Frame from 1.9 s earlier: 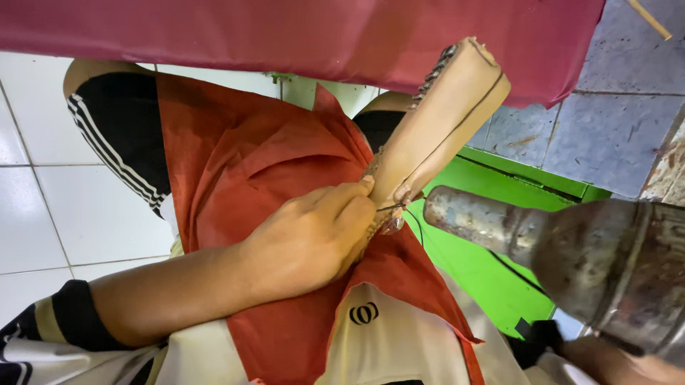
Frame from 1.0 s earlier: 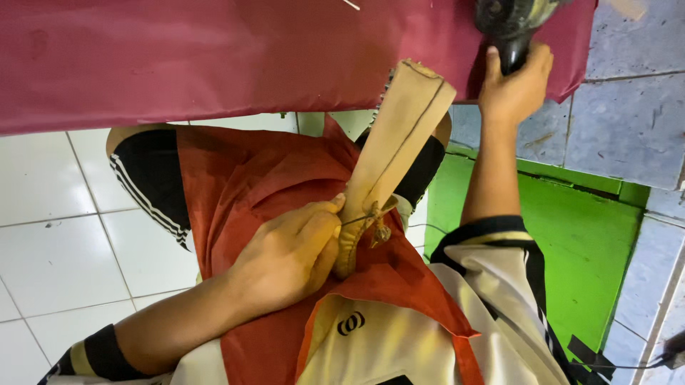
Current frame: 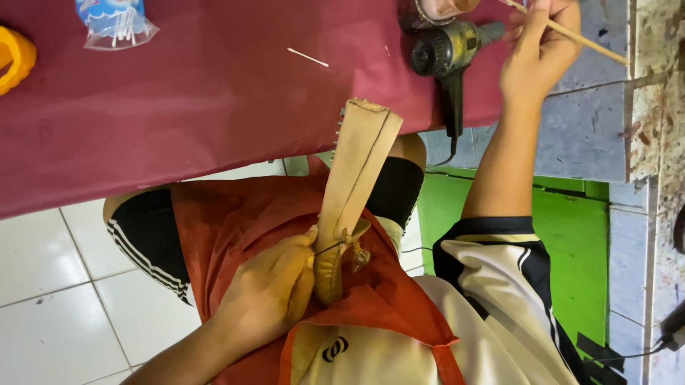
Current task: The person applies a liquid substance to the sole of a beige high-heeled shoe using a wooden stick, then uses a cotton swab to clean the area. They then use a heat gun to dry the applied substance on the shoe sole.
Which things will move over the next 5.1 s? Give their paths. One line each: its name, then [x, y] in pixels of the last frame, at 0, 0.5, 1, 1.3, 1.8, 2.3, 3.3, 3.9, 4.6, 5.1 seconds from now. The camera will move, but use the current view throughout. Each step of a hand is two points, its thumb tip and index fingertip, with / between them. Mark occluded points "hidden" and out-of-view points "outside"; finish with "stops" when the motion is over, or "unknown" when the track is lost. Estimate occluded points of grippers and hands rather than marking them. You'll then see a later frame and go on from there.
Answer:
beige leather shoe: [351, 184] [361, 186] [365, 186] [363, 186] [366, 187] [366, 186] [367, 183] [376, 181] stops
thin wooden applicator stick: [546, 22] [556, 41] [571, 50] [564, 55] [555, 62] [552, 65] [529, 216] [483, 293] [480, 294] [477, 295]
left hand: [306, 268]/[310, 268] [317, 265]/[323, 247] [319, 264]/[322, 256] [317, 264]/[322, 247] [317, 267]/[321, 260] [318, 269]/[318, 268] [316, 271]/[314, 278] [331, 281]/[329, 278] [339, 278]/[332, 281] [340, 280]/[333, 280]
right hand: [548, 9]/[534, 21] [543, 33]/[538, 40] [553, 45]/[545, 53] [547, 48]/[539, 56] [542, 54]/[536, 60] [544, 58]/[537, 61] [562, 228]/[563, 232] [495, 314]/[501, 306] [496, 318]/[502, 309] [490, 327]/[495, 312]

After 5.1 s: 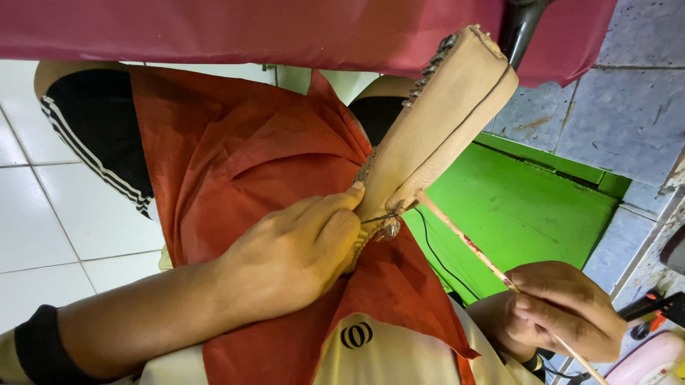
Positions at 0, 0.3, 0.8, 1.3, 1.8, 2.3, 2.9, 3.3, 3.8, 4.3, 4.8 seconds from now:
beige leather shoe: [431, 129] [434, 130] [433, 131] [437, 132] [437, 132] [430, 130] [436, 133] [435, 133] [436, 136] [436, 138] [443, 146]
thin wooden applicator stick: [516, 291] [519, 285] [526, 281] [527, 291] [529, 283] [498, 272] [489, 260] [491, 262] [493, 260] [499, 254] [511, 290]
left hand: [352, 240]/[344, 238] [353, 238]/[343, 239] [351, 241]/[343, 238] [350, 241]/[344, 238] [348, 243]/[339, 239] [335, 237]/[335, 235] [341, 242]/[339, 237] [338, 241]/[337, 240] [338, 242]/[335, 244] [340, 246]/[334, 247] [346, 250]/[345, 249]
right hand: [506, 320]/[519, 307] [508, 307]/[522, 299] [519, 307]/[530, 297] [517, 311]/[535, 308] [523, 309]/[532, 304] [501, 293]/[506, 290] [498, 274]/[503, 274] [501, 273]/[505, 272] [504, 271]/[508, 274] [516, 264]/[521, 271] [526, 300]/[528, 298]

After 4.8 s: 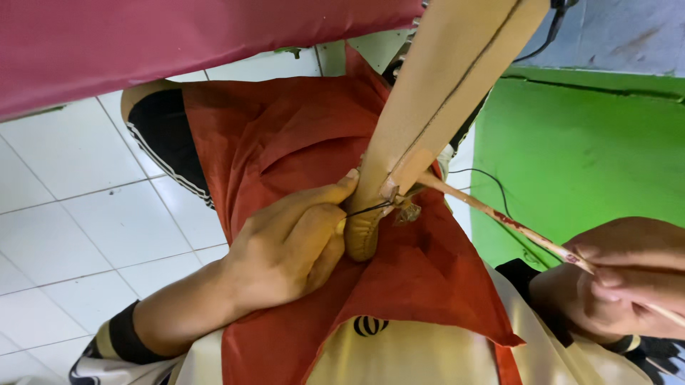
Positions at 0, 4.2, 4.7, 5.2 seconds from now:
beige leather shoe: [432, 94] [441, 110] stops
thin wooden applicator stick: [573, 259] [598, 267] [606, 267] [608, 255]
right hand: [593, 270]/[599, 268] [641, 269]/[633, 271] [675, 258]/[663, 258] [611, 268]/[624, 247]

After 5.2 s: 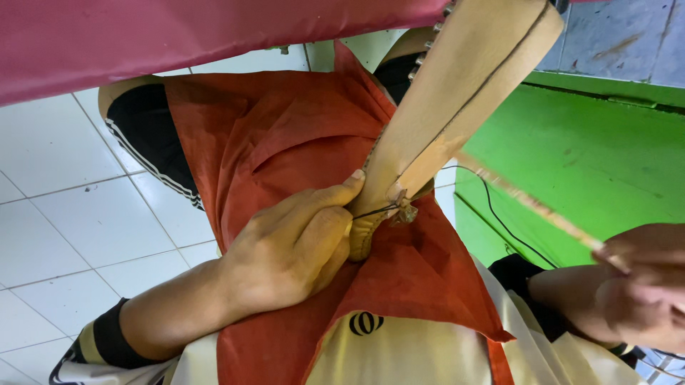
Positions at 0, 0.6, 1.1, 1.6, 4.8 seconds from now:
beige leather shoe: [447, 107] [451, 104] [451, 105] [447, 107] [427, 82]
thin wooden applicator stick: [599, 249] [598, 248] [598, 230] [601, 233] hidden
left hand: [343, 227]/[337, 231] [344, 222]/[341, 225] [347, 227]/[340, 229] [344, 231]/[340, 228] [337, 201]/[331, 206]
right hand: [601, 262]/[615, 242] [646, 278]/[619, 275] [603, 259]/[605, 244] [633, 255]/[631, 239] outside

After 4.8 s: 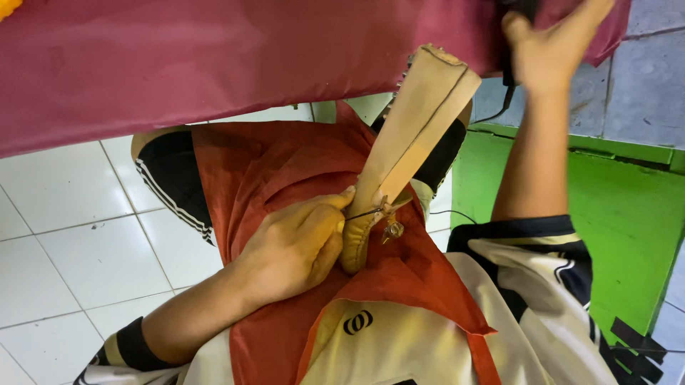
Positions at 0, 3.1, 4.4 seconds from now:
beige leather shoe: [407, 141] [417, 151] [417, 150]
worn metal heat gun: [514, 13] [658, 242] [639, 239]
left hand: [338, 230]/[333, 235] [362, 242]/[358, 238] [361, 235]/[357, 239]
right hand: [508, 19]/outside [647, 316]/[639, 368] [652, 344]/outside

